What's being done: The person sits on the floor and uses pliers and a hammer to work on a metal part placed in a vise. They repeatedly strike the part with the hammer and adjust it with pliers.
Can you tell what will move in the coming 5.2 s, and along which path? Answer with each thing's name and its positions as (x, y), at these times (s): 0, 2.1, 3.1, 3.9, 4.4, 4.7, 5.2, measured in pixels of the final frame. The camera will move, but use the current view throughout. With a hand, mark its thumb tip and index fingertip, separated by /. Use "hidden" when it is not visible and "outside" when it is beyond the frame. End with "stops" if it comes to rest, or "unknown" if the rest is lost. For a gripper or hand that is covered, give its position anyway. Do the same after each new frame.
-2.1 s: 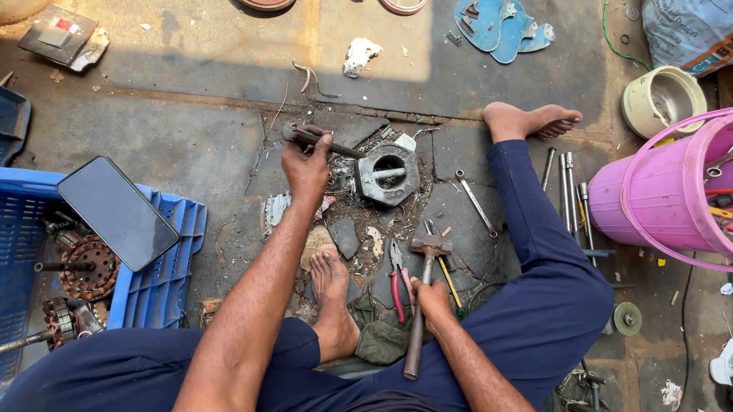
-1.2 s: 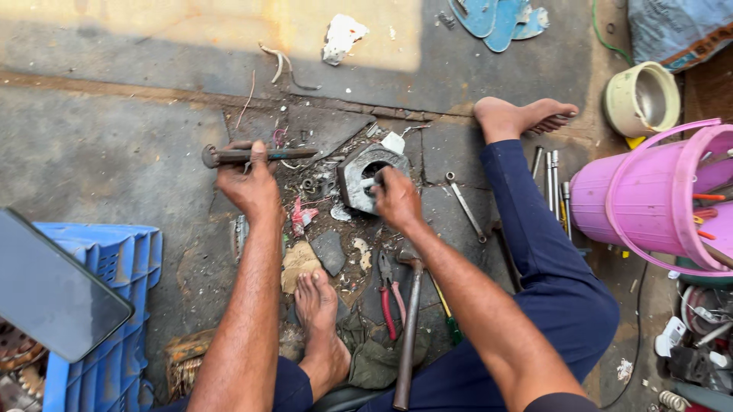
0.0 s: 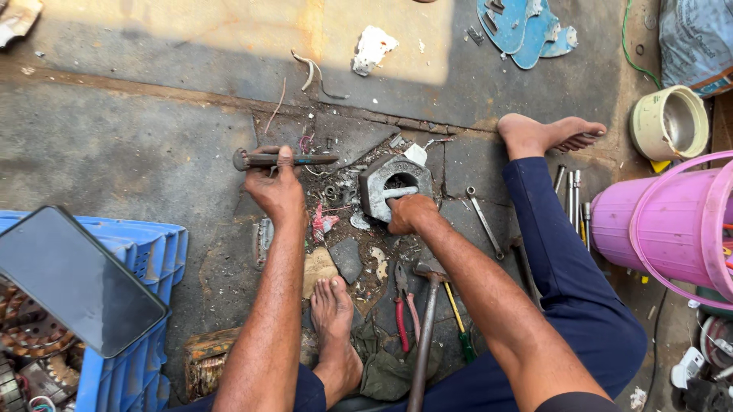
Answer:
steel chisel with mushroomed head: (285, 160) (329, 155) (287, 238) (252, 243) (237, 246) (240, 247) (247, 248)
small grey metal part: hidden hidden hidden hidden (365, 180) (370, 183) (380, 188)
left hand: (285, 149)/(278, 151) (331, 144)/(318, 140) (301, 241)/(295, 226) (272, 243)/(268, 229) (263, 249)/(257, 230) (272, 250)/(261, 231) (284, 251)/(274, 236)
right hand: (394, 223)/(394, 204) (391, 172)/(394, 168) (419, 192)/(423, 184) (360, 221)/(356, 210) (360, 188)/(356, 184) (374, 208)/(368, 203) (363, 221)/(368, 212)

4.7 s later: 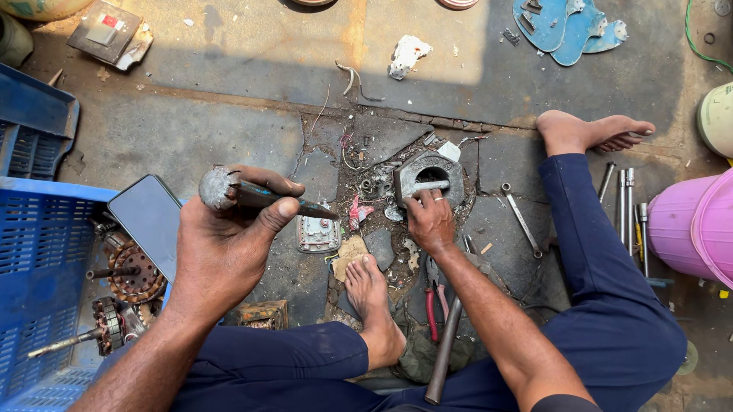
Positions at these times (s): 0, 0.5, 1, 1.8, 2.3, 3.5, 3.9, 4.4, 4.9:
steel chisel with mushroomed head: (267, 199) (272, 200) (280, 202) (278, 206) (276, 208) (395, 181) (398, 180) (403, 183) (404, 181)
small grey metal part: (411, 184) (418, 190) (426, 196) (426, 194) (419, 197) (425, 191) (424, 189) (428, 197) (423, 197)
left hand: (293, 205)/(285, 188) (303, 205)/(296, 192) (307, 205)/(302, 193) (308, 210)/(303, 198) (309, 212)/(303, 197) (400, 187)/(398, 182) (402, 186)/(399, 185) (399, 190)/(404, 190) (407, 188)/(408, 188)
right hand: (412, 209)/(406, 202) (402, 222)/(407, 213) (421, 214)/(431, 204) (439, 192)/(432, 196) (430, 194)/(436, 198) (421, 199)/(431, 193) (422, 198)/(431, 192) (432, 211)/(443, 200) (451, 291)/(446, 295)

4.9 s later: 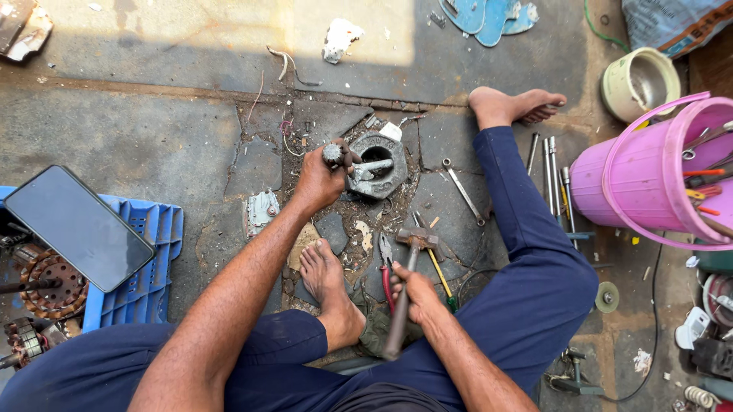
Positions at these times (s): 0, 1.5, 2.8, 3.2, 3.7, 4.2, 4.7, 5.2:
metal-handled hammer: (405, 286) (433, 233) (475, 251) (432, 245) (437, 215) (411, 287) (409, 292) (409, 292)
steel chisel with mushroomed head: (342, 160) (365, 164) (369, 166) (379, 176) (370, 164) (354, 145) (341, 143) (339, 117)
left hand: (346, 166)/(347, 166) (367, 173)/(370, 162) (374, 170)/(376, 159) (370, 177)/(381, 165) (373, 178)/(376, 167) (360, 154)/(350, 144) (348, 145)/(341, 138) (348, 118)/(341, 115)
right hand: (400, 265)/(396, 269) (443, 243)/(437, 258) (484, 263)/(464, 269) (425, 230)/(429, 241) (427, 226)/(433, 234) (395, 264)/(401, 278) (383, 218)/(391, 191) (372, 180)/(371, 173)

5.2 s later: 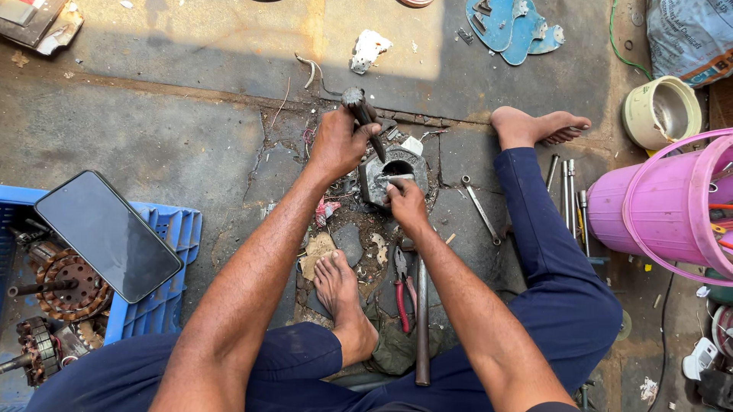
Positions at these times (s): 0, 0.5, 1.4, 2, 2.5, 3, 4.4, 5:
metal-handled hammer: (421, 307) (421, 307) (421, 307) (421, 307) (421, 307) (421, 307) (421, 307) (433, 283)
steel chisel with mushroomed head: (368, 126) (364, 152) (365, 147) (364, 145) (364, 145) (384, 157) (384, 167) (393, 171)
left hand: (377, 127)/(370, 124) (375, 150)/(368, 139) (376, 149)/(368, 140) (374, 148)/(367, 136) (375, 147)/(367, 137) (393, 166)/(387, 151) (391, 172)/(388, 162) (398, 185)/(401, 166)
right hand: (389, 187)/(389, 179) (390, 185)/(390, 183) (377, 198)/(388, 184) (396, 181)/(389, 184) (379, 194)/(389, 184) (375, 196)/(387, 184) (378, 192)/(390, 173) (418, 269)/(419, 281)

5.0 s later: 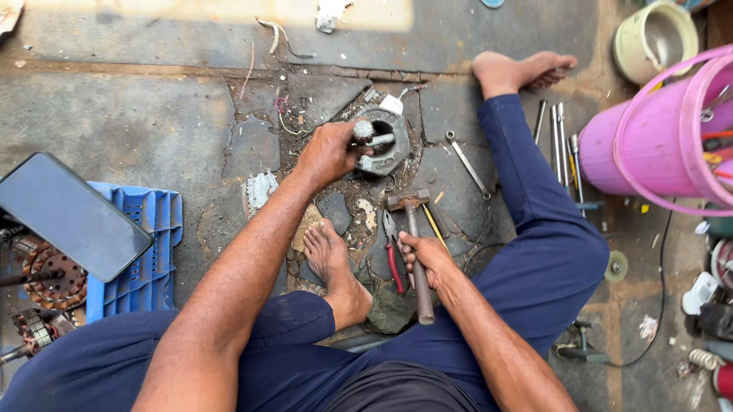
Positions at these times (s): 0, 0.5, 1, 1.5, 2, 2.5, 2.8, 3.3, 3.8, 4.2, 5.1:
metal-handled hammer: (417, 250) (462, 208) (532, 183) (480, 213) (448, 226) (459, 188) (586, 169) (448, 211) (441, 191) (464, 233) (433, 205)
steel chisel with mushroomed head: (361, 137) (354, 142) (355, 145) (354, 141) (361, 154) (363, 145) (356, 148) (353, 141) (359, 146) (322, 126) (243, 243)
left hand: (368, 151)/(369, 131) (363, 152)/(373, 136) (368, 153)/(381, 122) (375, 157)/(385, 129) (371, 157)/(391, 132) (375, 157)/(394, 135) (370, 156)/(386, 124) (377, 149)/(380, 133) (373, 155)/(382, 141) (357, 132)/(348, 121) (292, 248)/(283, 247)
right hand: (401, 237)/(403, 249) (459, 219)/(450, 220) (546, 211)/(503, 218) (500, 207)/(475, 228) (452, 218)/(447, 238) (488, 216)/(478, 220) (590, 205)/(539, 214) (459, 205)/(445, 226) (455, 206)/(453, 220) (459, 225)/(453, 239) (375, 206)/(378, 193)

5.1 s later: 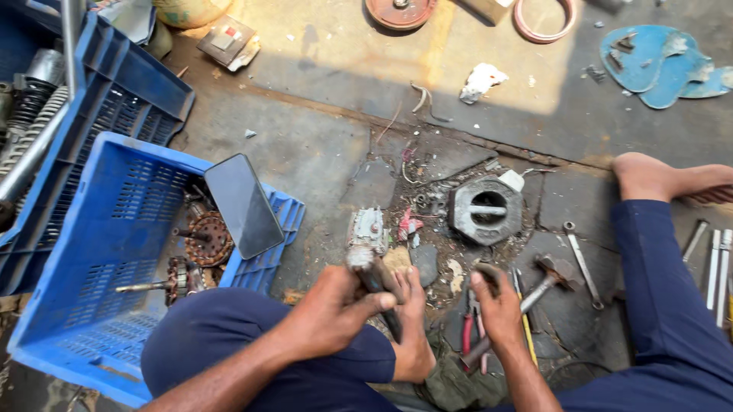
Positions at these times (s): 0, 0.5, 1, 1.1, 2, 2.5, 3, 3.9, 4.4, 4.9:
steel chisel with mushroomed head: (377, 292) (449, 241) (453, 274) (460, 285) (475, 252) (478, 268) (483, 298) stops
small grey metal part: (415, 240) (415, 240) (415, 240) (415, 240) (415, 240) (434, 242) (428, 253) (426, 263) (620, 150) hidden
small silvery metal fragment: (250, 134) (250, 134) (250, 134) (275, 134) (287, 213) (295, 269) (418, 253) hidden hidden hidden
left hand: (391, 297)/(384, 292) (298, 108)/(292, 97) (415, 269)/(398, 272) (428, 299)/(413, 297) (430, 309)/(418, 294) (368, 229)/(378, 218) (420, 254)/(419, 239) (421, 240)/(407, 227) (430, 246)/(415, 231) (423, 244)/(410, 230)
right hand: (475, 282)/(481, 270) (440, 297)/(439, 290) (455, 326)/(465, 326) (459, 332)/(473, 335) (471, 310)/(483, 302) (428, 248)/(444, 245) (427, 256)/(430, 247) (444, 258)/(430, 253) (614, 194)/(594, 197) (519, 271)/(519, 268)

